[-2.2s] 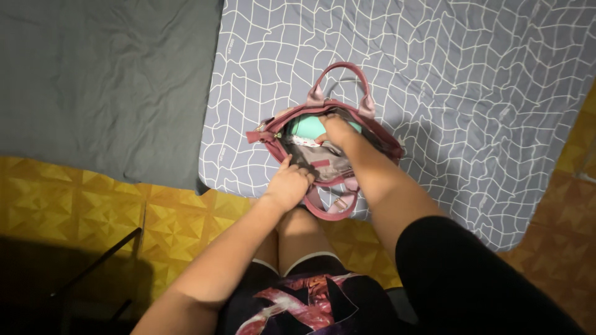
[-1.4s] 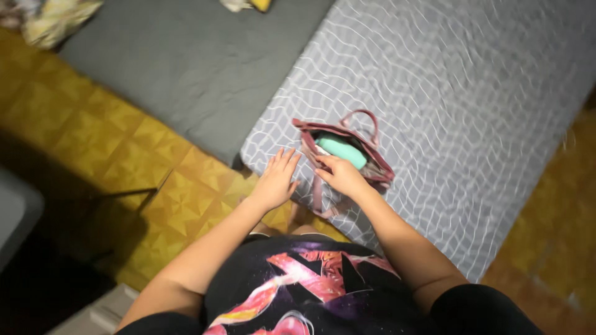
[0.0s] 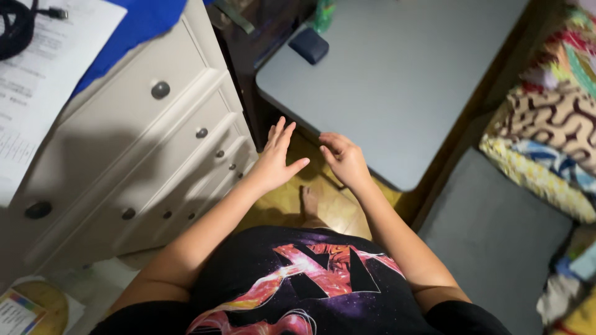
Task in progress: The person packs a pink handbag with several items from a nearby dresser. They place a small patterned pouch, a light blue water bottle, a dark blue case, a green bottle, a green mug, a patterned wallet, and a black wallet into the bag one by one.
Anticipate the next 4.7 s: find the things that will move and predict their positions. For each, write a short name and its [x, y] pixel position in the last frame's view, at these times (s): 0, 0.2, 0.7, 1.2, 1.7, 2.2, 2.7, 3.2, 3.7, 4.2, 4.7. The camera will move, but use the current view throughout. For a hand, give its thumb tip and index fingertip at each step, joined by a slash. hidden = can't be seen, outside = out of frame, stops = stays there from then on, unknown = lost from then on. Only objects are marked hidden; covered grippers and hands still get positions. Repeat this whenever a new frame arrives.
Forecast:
dark blue case: [308, 46] [308, 46] [308, 46] [304, 44] [304, 57] [320, 66] [371, 119] [432, 289] outside outside outside
left hand: [306, 162]/[291, 124] [310, 127]/[293, 94] [312, 61]/[307, 50] [300, 58]/[299, 53] [291, 69]/[286, 67] [317, 64]/[320, 64] [369, 112]/[375, 112] [434, 280]/[441, 280] outside outside outside
right hand: [323, 147]/[322, 138] [324, 114]/[321, 106] [328, 61]/[324, 54] [306, 61]/[318, 34] [304, 75]/[318, 43] [320, 70]/[336, 50] [375, 123]/[389, 117] [434, 295]/[451, 295] outside outside outside

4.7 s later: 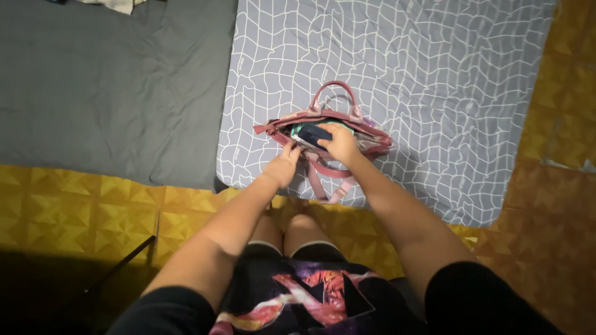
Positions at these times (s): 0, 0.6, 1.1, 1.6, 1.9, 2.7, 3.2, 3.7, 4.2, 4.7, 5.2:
dark blue case: [314, 136] [292, 141] [293, 146] [297, 132] stops
left hand: [289, 169]/[300, 147] [291, 158]/[292, 158] [290, 161]/[291, 161] [280, 170]/[281, 151] [265, 196]/[252, 175] outside outside outside outside outside outside
right hand: [319, 144]/[318, 127] [292, 137]/[296, 130] [286, 123]/[292, 120] [314, 135]/[312, 137] [295, 169]/[291, 161] outside outside outside outside outside outside

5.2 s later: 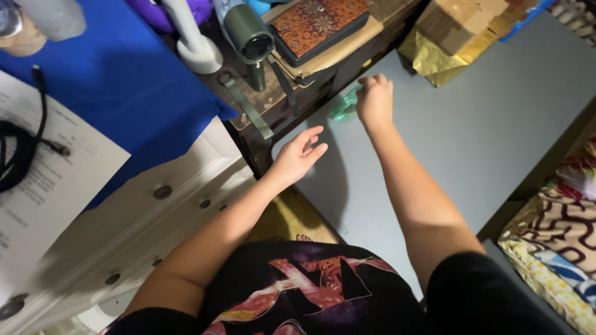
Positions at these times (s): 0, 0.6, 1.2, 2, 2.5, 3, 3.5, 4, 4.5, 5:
green plastic bottle: [350, 103] [345, 182] [392, 324] outside outside outside outside outside outside outside
left hand: [325, 147]/[322, 128] [346, 204]/[355, 173] outside outside outside outside outside outside outside outside
right hand: [362, 94]/[360, 82] [342, 192]/[354, 176] outside outside outside outside outside outside outside outside

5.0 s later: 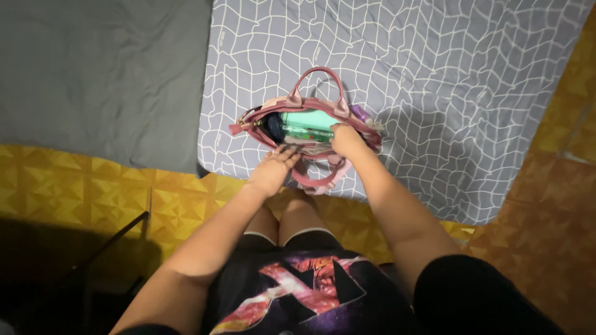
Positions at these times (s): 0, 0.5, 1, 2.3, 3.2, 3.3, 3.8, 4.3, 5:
left hand: [280, 178]/[296, 155] [273, 192]/[260, 161] [108, 334]/[73, 313] outside outside outside outside outside outside
right hand: [330, 139]/[331, 129] [301, 175]/[295, 160] outside outside outside outside outside outside outside

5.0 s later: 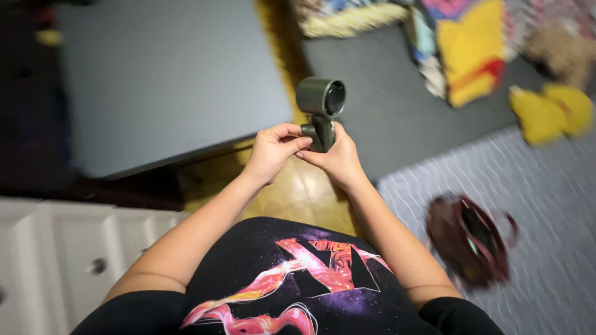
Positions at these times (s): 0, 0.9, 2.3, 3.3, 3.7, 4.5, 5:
dark green handheld fan with strap: [320, 112] [520, 255] [469, 218] [468, 221] [468, 221] hidden hidden
left hand: [305, 141]/[308, 134] [463, 235]/[457, 232] [468, 205]/[477, 207] [485, 227]/[498, 223] [477, 215]/[477, 205] [236, 188]/[227, 172] [116, 179]/[99, 166]
right hand: [300, 152]/[317, 123] [478, 261]/[482, 261] [460, 233]/[467, 221] [478, 240]/[486, 233] [490, 210]/[492, 200] [246, 171]/[237, 162] [132, 158]/[115, 154]

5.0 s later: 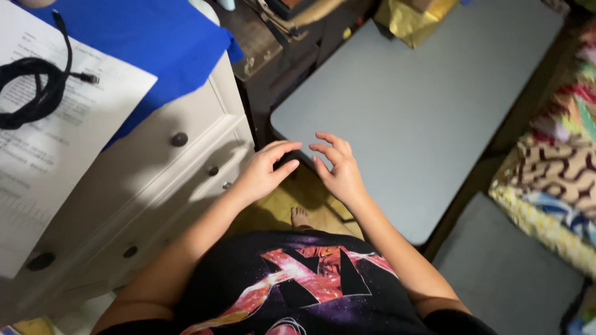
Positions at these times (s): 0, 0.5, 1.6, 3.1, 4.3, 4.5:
left hand: [296, 163]/[298, 145] [307, 32]/[283, 14] [270, 8]/[254, 12] [473, 334]/[484, 330] outside outside
right hand: [315, 159]/[312, 148] [325, 43]/[322, 28] outside outside outside outside

